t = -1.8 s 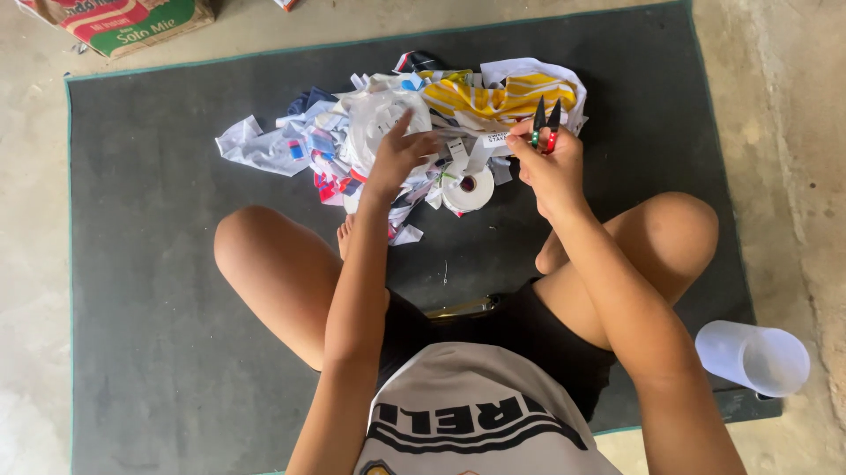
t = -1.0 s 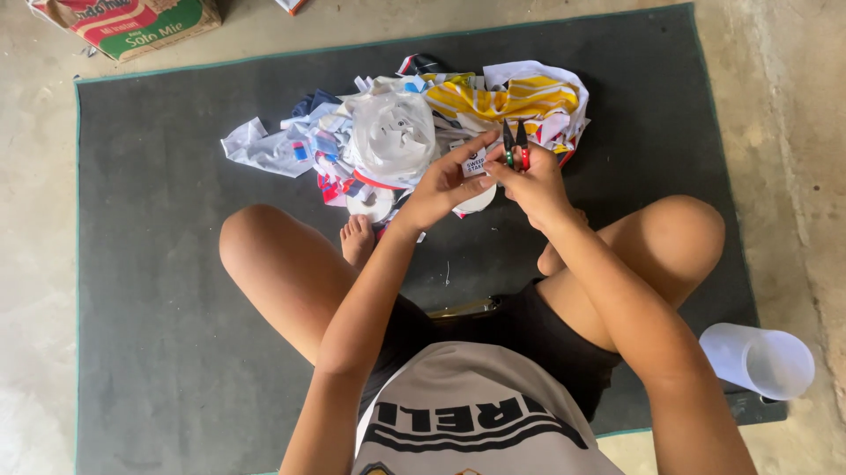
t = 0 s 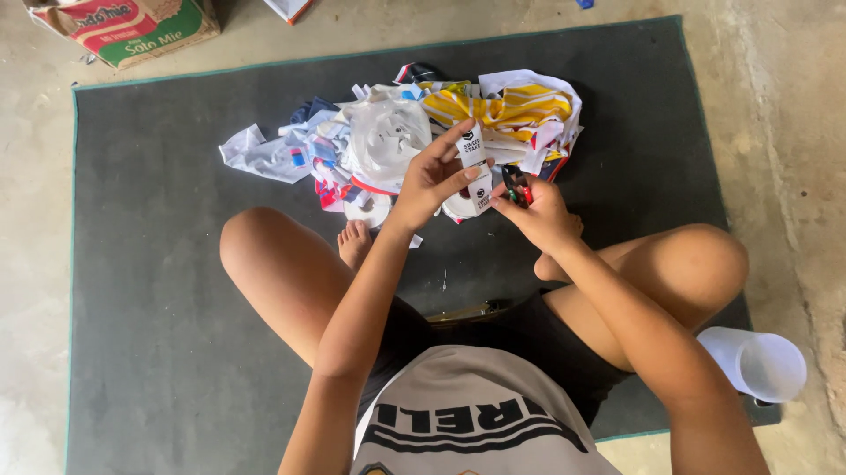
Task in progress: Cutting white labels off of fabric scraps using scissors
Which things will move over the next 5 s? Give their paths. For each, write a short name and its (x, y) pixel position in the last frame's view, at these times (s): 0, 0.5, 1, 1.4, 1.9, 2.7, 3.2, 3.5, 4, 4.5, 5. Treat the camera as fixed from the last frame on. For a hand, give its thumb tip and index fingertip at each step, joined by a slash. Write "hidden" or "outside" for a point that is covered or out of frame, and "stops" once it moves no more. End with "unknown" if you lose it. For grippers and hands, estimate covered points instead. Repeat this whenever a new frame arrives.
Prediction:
long white printed label strip: (475, 164) (462, 159) (473, 171) (476, 177) stops
left hand: (479, 176)/(474, 118) (464, 171)/(459, 125) (471, 189)/(474, 139) (477, 200)/(482, 137) (483, 202)/(488, 139) (483, 203)/(488, 145) stops
right hand: (494, 199)/(494, 190) (497, 197)/(500, 192) (539, 140)/(520, 187) (514, 127)/(524, 161) (505, 138)/(508, 169) (501, 140)/(508, 175) stops

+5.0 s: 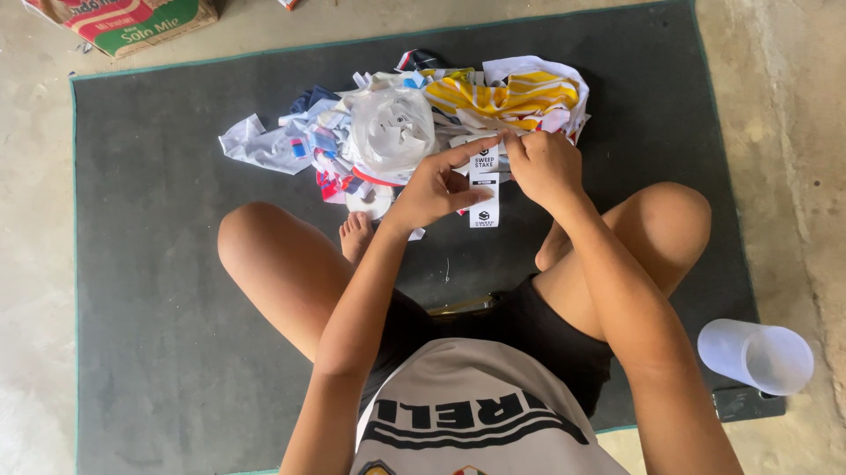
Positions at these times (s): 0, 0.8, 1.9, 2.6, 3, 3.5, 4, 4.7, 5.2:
long white printed label strip: (485, 174) (484, 173) (484, 172) (487, 169) (487, 166) (485, 156) stops

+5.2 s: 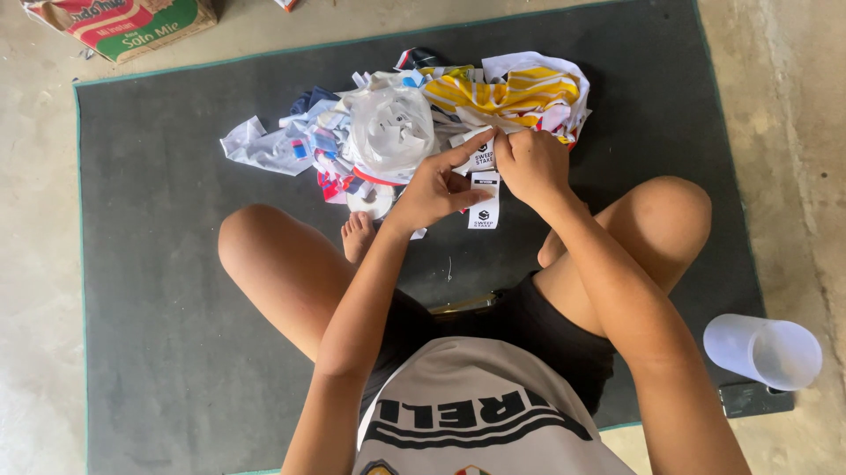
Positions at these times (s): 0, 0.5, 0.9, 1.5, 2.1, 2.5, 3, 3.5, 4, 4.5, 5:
red and green thread snips: hidden (536, 139) (518, 134) (565, 113) (555, 118) (542, 161) (513, 209) (498, 226) (501, 214) (502, 210) (543, 179)
long white printed label strip: (481, 152) (474, 142) (478, 145) (498, 119) (496, 133) (501, 168) (481, 188) (476, 187) (475, 179) (461, 175) (464, 172)
cut white label piece: (484, 202) (479, 199) (482, 200) (436, 151) (413, 139) hidden hidden hidden hidden hidden hidden
left hand: (487, 196)/(493, 132) (483, 193)/(483, 123) (485, 196)/(487, 126) (429, 143)/(422, 132) (433, 136)/(402, 128) (483, 156)/(499, 139) (436, 133)/(487, 119) (432, 134)/(475, 115) (472, 168)/(481, 122) (466, 166)/(467, 127) (475, 176)/(476, 129)
right hand: (493, 127)/(512, 162) (555, 96)/(533, 154) (488, 150)/(493, 141) (525, 119)/(530, 117) (514, 131)/(518, 127) (515, 175)/(516, 170) (496, 228)/(503, 222) (493, 242)/(494, 235) (490, 233)/(491, 218) (487, 231)/(491, 223) (550, 136)/(524, 166)

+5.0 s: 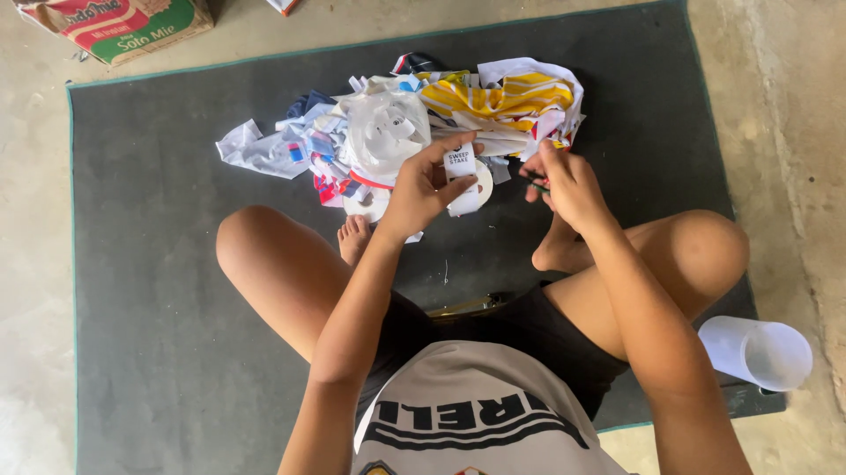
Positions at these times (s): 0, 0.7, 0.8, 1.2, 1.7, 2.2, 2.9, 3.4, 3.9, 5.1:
red and green thread snips: (539, 183) (547, 154) (544, 151) (560, 147) (532, 142) (572, 128) (500, 130) (515, 130) (518, 129) (509, 140)
long white printed label strip: (461, 175) (464, 178) (460, 180) (465, 182) (487, 175) (487, 123) (452, 135) (467, 143) (479, 148) (487, 152)
left hand: (472, 180)/(473, 133) (477, 188)/(478, 133) (475, 188)/(475, 134) (477, 200)/(476, 144) (503, 168)/(509, 128) (495, 105)/(498, 85) (461, 146)/(455, 96) (482, 158)/(478, 108) (493, 166)/(489, 107) (495, 181)/(495, 106)
right hand: (545, 140)/(520, 170) (555, 108)/(536, 155) (549, 95)/(528, 148) (571, 84)/(540, 145) (521, 90)/(505, 127) (569, 75)/(559, 110) (502, 79)/(497, 112) (530, 72)/(511, 126) (534, 75)/(523, 117) (512, 88)/(512, 126)

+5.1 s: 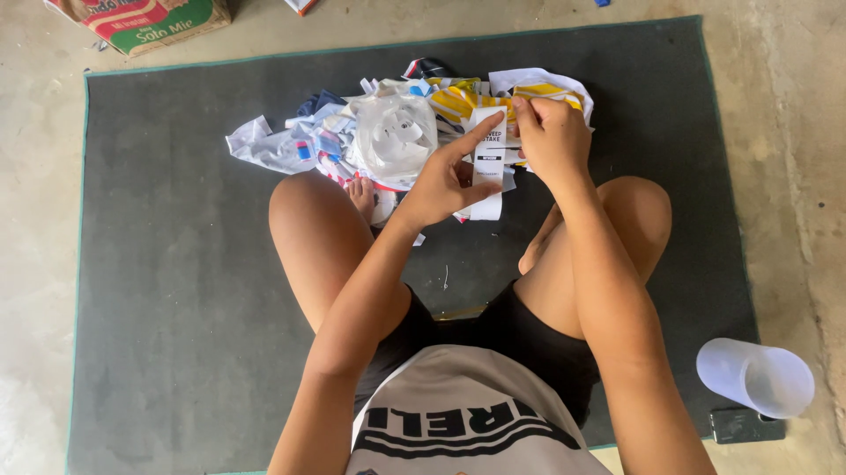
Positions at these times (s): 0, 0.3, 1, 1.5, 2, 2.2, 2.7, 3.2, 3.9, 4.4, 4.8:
long white printed label strip: (489, 158) (489, 160) (489, 159) (488, 159) (490, 158) (490, 157) (490, 155) (490, 153) (492, 150) (494, 130) (494, 129)

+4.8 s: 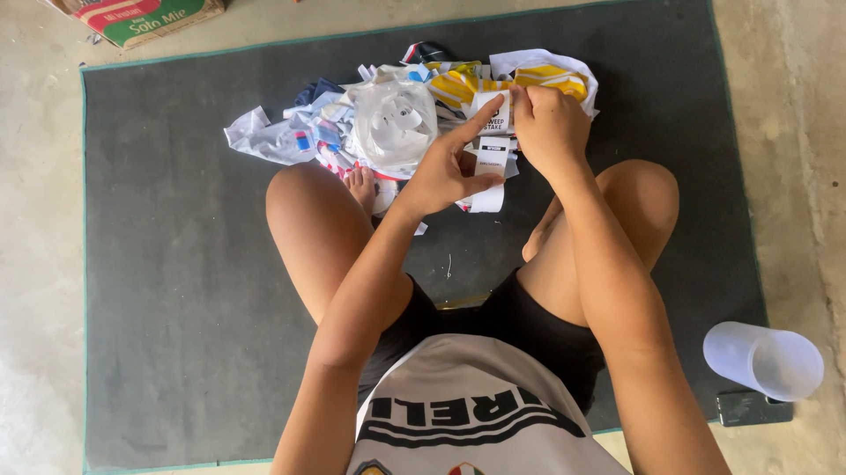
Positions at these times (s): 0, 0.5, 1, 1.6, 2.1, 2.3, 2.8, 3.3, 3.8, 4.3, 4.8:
red and green thread snips: (512, 136) (525, 145) (536, 143) (543, 134) (548, 137) (545, 137) (538, 141) (523, 160) (518, 176) (501, 198) (507, 186)
long white printed label strip: (493, 113) (487, 112) (485, 118) (494, 113) (501, 115) (501, 115) (495, 118) (479, 136) (474, 150) (466, 148) (468, 140)
cut white label piece: (490, 172) (485, 174) (471, 174) (382, 120) hidden hidden hidden hidden hidden hidden hidden
left hand: (500, 180)/(502, 97) (499, 177)/(496, 96) (485, 165)/(480, 102) (374, 111)/(368, 104) (389, 96)/(389, 98) (408, 105)/(401, 108) (445, 91)/(446, 82) (466, 139)/(490, 107) (447, 124)/(486, 107) (444, 121)/(476, 93) (471, 149)/(469, 110)
right hand: (516, 86)/(522, 123) (523, 94)/(518, 120) (518, 89)/(501, 103) (533, 80)/(512, 103) (540, 83)/(517, 105) (536, 84)/(514, 107) (525, 90)/(508, 102) (500, 109)/(485, 129) (488, 131)/(483, 163) (471, 163)/(473, 184) (472, 143)/(472, 171)

